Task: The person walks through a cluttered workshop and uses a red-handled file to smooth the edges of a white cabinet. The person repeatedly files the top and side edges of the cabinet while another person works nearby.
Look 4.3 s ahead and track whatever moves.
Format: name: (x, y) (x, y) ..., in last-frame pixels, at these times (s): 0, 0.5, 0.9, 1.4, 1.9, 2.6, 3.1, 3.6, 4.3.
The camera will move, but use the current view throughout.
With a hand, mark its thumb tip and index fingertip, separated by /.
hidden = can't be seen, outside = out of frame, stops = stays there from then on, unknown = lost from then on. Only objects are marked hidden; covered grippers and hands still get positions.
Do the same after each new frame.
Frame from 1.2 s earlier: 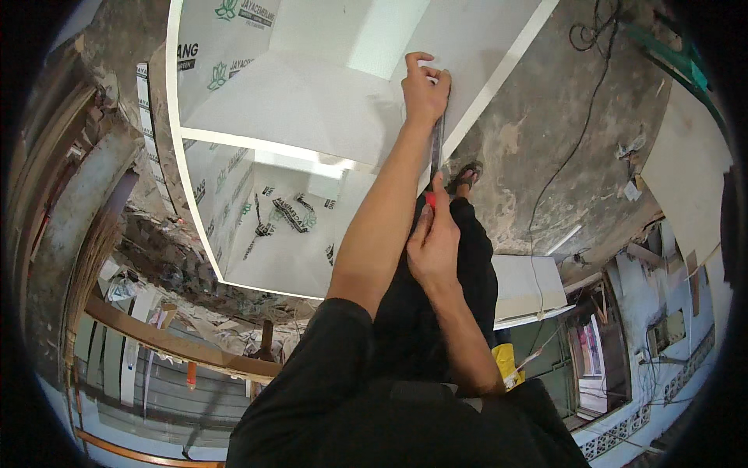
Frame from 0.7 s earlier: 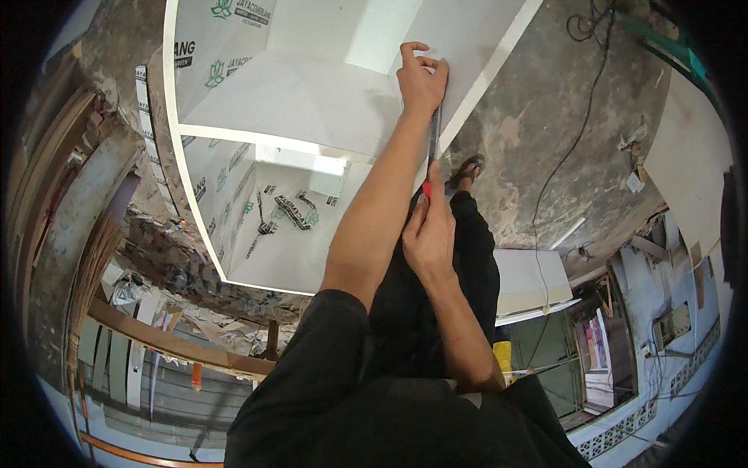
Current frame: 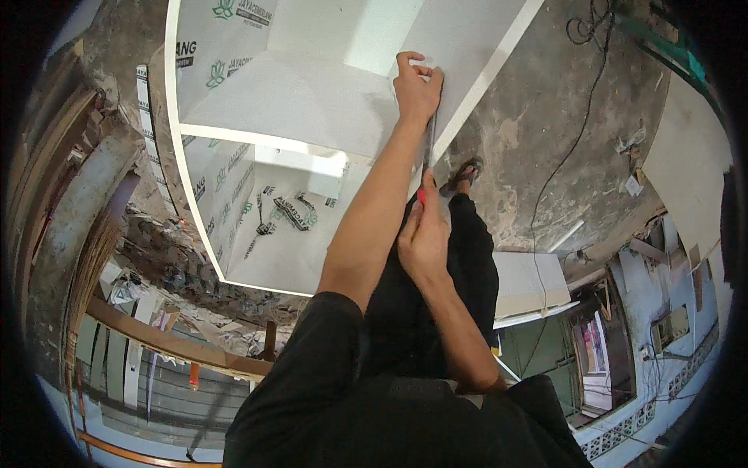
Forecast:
red-handled metal file: (428, 157) (422, 160) (422, 162) (422, 161) (430, 172) (424, 162) (423, 164) (426, 172) (465, 184)
left hand: (440, 71)/(420, 59) (436, 77)/(415, 66) (433, 79)/(415, 70) (428, 81)/(411, 74) (433, 86)/(417, 78) (429, 78)/(416, 71) (428, 83)/(414, 75) (429, 86)/(415, 80) (411, 105)/(398, 82)
right hand: (417, 208)/(432, 172) (412, 212)/(428, 175) (415, 212)/(427, 178) (414, 218)/(428, 179) (418, 223)/(433, 185) (417, 213)/(431, 179) (415, 216)/(431, 179) (416, 221)/(431, 184) (466, 248)/(480, 210)

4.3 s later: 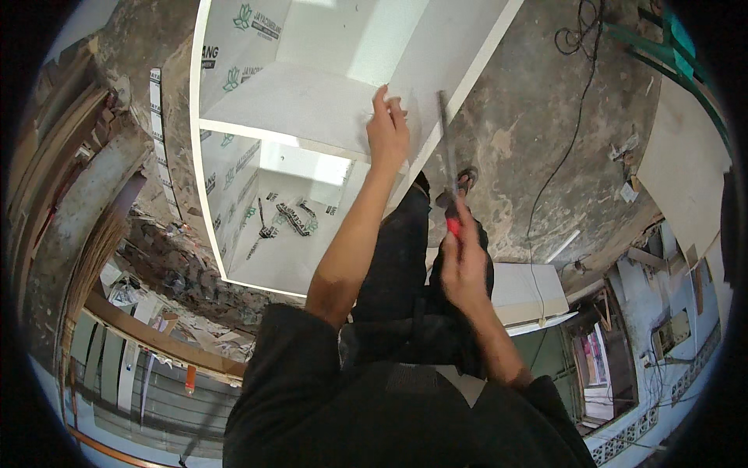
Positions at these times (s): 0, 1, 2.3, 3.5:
red-handled metal file: (450, 175) (454, 136) (443, 120) (432, 127)
left hand: (403, 110)/(391, 90) (439, 44)/(435, 46) (448, 51)/(436, 43) (437, 57)/(420, 44)
right hand: (453, 234)/(464, 199) (461, 191)/(467, 157) (442, 175)/(451, 144) (428, 176)/(437, 144)

